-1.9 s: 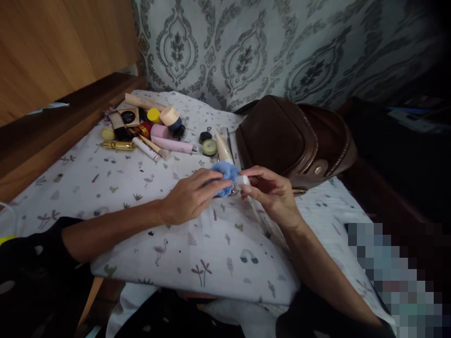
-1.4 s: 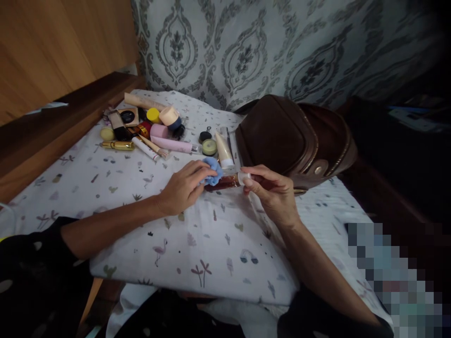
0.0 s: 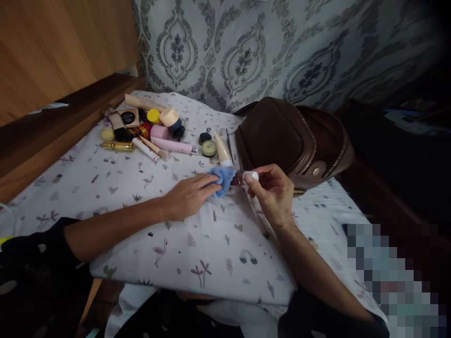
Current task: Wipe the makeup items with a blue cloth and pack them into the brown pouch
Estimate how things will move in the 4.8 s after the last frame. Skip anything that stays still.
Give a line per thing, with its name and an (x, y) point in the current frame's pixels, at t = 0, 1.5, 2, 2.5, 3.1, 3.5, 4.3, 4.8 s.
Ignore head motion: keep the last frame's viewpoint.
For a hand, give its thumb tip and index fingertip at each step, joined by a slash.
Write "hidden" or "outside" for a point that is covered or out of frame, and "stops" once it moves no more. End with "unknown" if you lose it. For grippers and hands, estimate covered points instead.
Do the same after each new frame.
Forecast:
blue cloth: (223, 179) (219, 178) (217, 183) (290, 139) (286, 145) (284, 149) stops
amber bottle with white cap: (237, 179) (241, 173) (246, 171) (259, 176) (445, 110) (313, 106) hidden hidden
left hand: (206, 192)/(222, 189) (202, 192)/(221, 185) (208, 188)/(215, 190) (292, 129)/(307, 123) (289, 135)/(305, 130) (287, 137)/(307, 129) (284, 139)/(306, 128) (283, 140)/(309, 126)
right hand: (244, 175)/(252, 176) (250, 174)/(250, 167) (252, 175)/(250, 167) (260, 173)/(262, 171) outside (314, 107)/(313, 105) (294, 113)/(291, 105) (292, 117)/(289, 111)

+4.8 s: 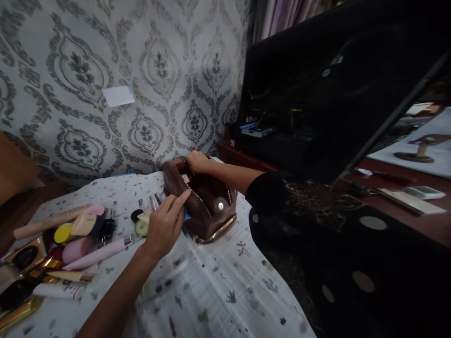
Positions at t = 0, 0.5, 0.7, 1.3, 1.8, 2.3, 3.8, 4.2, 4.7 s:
blue cloth: (187, 215) (188, 215) (187, 215) (188, 215) (188, 214) (187, 215) (124, 252) (123, 252) (96, 231)
powder jar with navy lid: (87, 225) (87, 225) (87, 225) (87, 225) (87, 225) (87, 225) (87, 225) (87, 225) (107, 237)
left hand: (182, 207)/(191, 189) (183, 207)/(192, 189) (183, 207)/(192, 189) (183, 206)/(192, 189) (183, 206)/(191, 188) (183, 206)/(192, 188) (118, 253)/(124, 246) (115, 252)/(121, 246) (78, 223)/(88, 212)

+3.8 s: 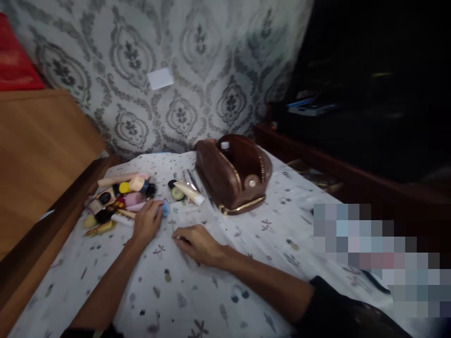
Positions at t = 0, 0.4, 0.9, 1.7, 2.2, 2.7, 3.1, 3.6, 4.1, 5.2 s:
blue cloth: (164, 208) (163, 209) (145, 191) (170, 235) (169, 232) (169, 233) (169, 232) (166, 229) (164, 229) (158, 221)
powder jar with navy lid: (140, 184) (140, 184) (153, 195) (178, 215) (180, 217) (180, 218) (180, 218) (180, 218) (181, 219) (181, 212)
left hand: (160, 208)/(164, 205) (158, 207)/(162, 205) (134, 183)/(140, 177) (164, 219)/(174, 214) (164, 217)/(172, 215) (165, 216)/(171, 217) (166, 215)/(169, 209) (167, 214)/(167, 211) (159, 215)/(163, 211) (145, 207)/(148, 202)
right hand: (176, 242)/(172, 242) (174, 240)/(172, 245) (178, 237)/(173, 241) (178, 227)/(185, 230) (198, 212)/(192, 198) (193, 214)/(187, 209) (197, 206)/(189, 202) (198, 206)/(192, 203) (197, 205)/(190, 198) (199, 218)/(178, 212)

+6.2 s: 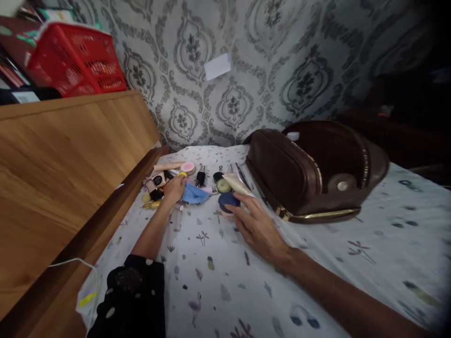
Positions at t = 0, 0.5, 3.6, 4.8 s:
blue cloth: (194, 194) (197, 196) (206, 224) (212, 230)
pink round jar: hidden hidden (212, 224) (233, 226)
left hand: (186, 178)/(187, 177) (191, 177)/(192, 176) (217, 228)/(217, 215) (217, 235)/(222, 228)
right hand: (238, 214)/(225, 206) (240, 214)/(226, 205) (219, 244)/(220, 208) (224, 236)/(225, 216)

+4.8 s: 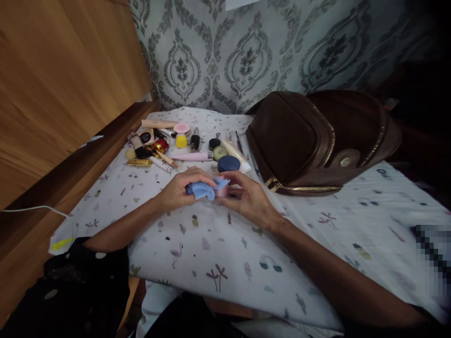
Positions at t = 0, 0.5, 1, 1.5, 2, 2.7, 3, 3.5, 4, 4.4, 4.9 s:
blue cloth: (205, 191) (203, 191) (201, 189) (201, 190) (206, 190) (213, 190) (214, 195) (220, 195) (209, 190) (219, 196) (208, 185)
pink round jar: (221, 192) (221, 194) (219, 197) (222, 190) (229, 194) (233, 187) (235, 183) (230, 196) (220, 204) (230, 200) (228, 191)
left hand: (210, 195)/(215, 189) (205, 191)/(214, 188) (205, 185)/(214, 181) (207, 183)/(213, 181) (214, 187)/(217, 176) (214, 193)/(222, 189) (214, 198)/(225, 194) (216, 200)/(229, 194) (210, 190)/(219, 187) (212, 196)/(226, 192) (206, 187)/(215, 181)
right hand: (216, 197)/(219, 179) (218, 204)/(222, 185) (219, 210)/(220, 187) (223, 206)/(226, 182) (217, 209)/(223, 175) (223, 197)/(234, 181) (229, 191)/(230, 170) (224, 205)/(230, 179) (215, 220)/(219, 181) (222, 208)/(227, 179) (222, 203)/(225, 178)

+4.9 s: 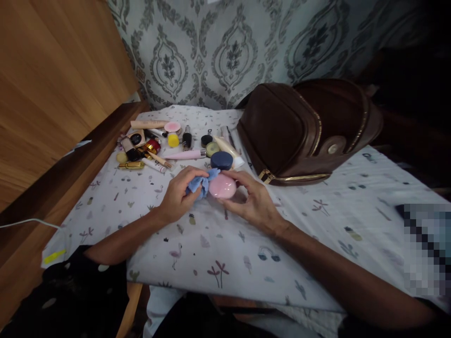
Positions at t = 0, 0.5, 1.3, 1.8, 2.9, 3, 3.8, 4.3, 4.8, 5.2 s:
blue cloth: (202, 182) (210, 209) (202, 200) (302, 141) (294, 138) (293, 138) (293, 138) (241, 147) (181, 157) (172, 159)
pink round jar: (222, 187) (219, 193) (226, 185) (410, 61) (284, 120) (277, 123) (278, 124) hidden hidden hidden
left hand: (200, 184)/(209, 178) (210, 208)/(223, 210) (207, 181)/(208, 176) (302, 138)/(324, 121) (291, 141)/(315, 121) (289, 141)/(314, 121) (289, 142)/(314, 121) (237, 150)/(250, 133) (180, 159)/(184, 153) (168, 152)/(174, 147)
right hand: (217, 199)/(219, 175) (216, 206)/(217, 170) (227, 203)/(227, 171) (405, 75)/(418, 40) unknown

